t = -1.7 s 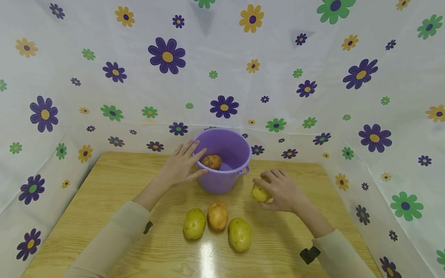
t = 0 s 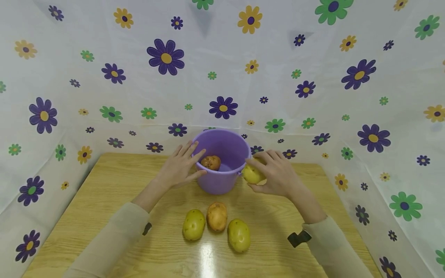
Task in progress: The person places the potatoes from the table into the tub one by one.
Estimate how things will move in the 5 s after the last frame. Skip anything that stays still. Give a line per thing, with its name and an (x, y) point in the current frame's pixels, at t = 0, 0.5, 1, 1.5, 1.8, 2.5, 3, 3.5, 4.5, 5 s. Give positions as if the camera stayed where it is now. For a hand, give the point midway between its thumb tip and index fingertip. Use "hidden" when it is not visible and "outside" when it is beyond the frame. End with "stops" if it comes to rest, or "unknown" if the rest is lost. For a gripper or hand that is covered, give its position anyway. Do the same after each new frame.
small yellow-green potato: (254, 173) (247, 166) (241, 159) (238, 156) (234, 153) (228, 153) (226, 154) (226, 153) (223, 167) (223, 167)
right hand: (248, 172) (242, 166) (237, 160) (233, 156) (231, 154) (224, 154) stops

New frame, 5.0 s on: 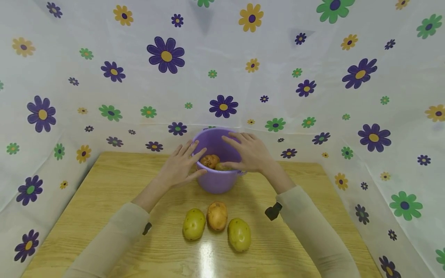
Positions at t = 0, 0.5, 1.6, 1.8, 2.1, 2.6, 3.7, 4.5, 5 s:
right hand: (224, 151) (225, 155) (232, 178) (233, 184) (234, 193) (233, 209) (238, 235) (235, 238) (233, 239)

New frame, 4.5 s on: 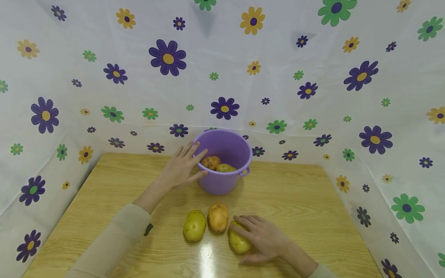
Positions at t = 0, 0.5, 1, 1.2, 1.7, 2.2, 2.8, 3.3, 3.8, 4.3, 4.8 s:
large yellow-green potato: (240, 237) (240, 237) (240, 237) (240, 237) (240, 237) (240, 237) (241, 237) (242, 230) (243, 222) (243, 214) (243, 205)
right hand: (235, 240) (233, 241) (233, 239) (233, 239) (233, 239) (232, 238) (233, 237) (235, 232) (238, 223) (237, 216) (236, 205)

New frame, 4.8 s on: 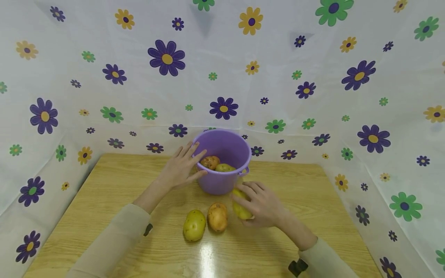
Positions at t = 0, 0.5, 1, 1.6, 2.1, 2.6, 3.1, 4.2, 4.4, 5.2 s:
large yellow-green potato: (242, 204) (242, 194) (240, 184) (236, 174) (235, 165) (232, 156) (233, 151) (230, 148) stops
right hand: (235, 204) (235, 194) (232, 185) (229, 176) (227, 167) (225, 159) (227, 152) stops

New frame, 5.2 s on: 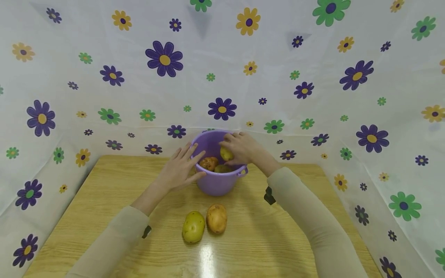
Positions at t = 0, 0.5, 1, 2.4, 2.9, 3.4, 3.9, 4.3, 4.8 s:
right hand: (223, 153) (224, 150) (224, 150) (230, 167) (227, 176) (226, 188) (222, 204) (219, 212) (217, 219)

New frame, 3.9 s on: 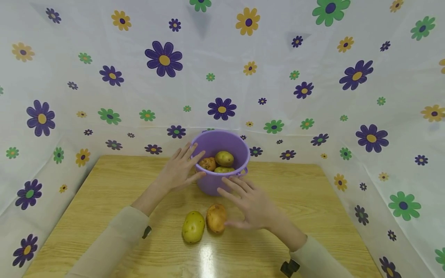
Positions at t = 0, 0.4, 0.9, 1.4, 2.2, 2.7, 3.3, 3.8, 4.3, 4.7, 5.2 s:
smooth orange-tan potato: (216, 219) (216, 219) (216, 219) (216, 219) (216, 219) (216, 220) (217, 221) (219, 223) (221, 224) (224, 221) (226, 217)
right hand: (221, 204) (219, 212) (217, 219) (215, 219) (211, 218) (210, 219) (211, 221) (213, 224) (215, 225) (218, 223) (220, 219)

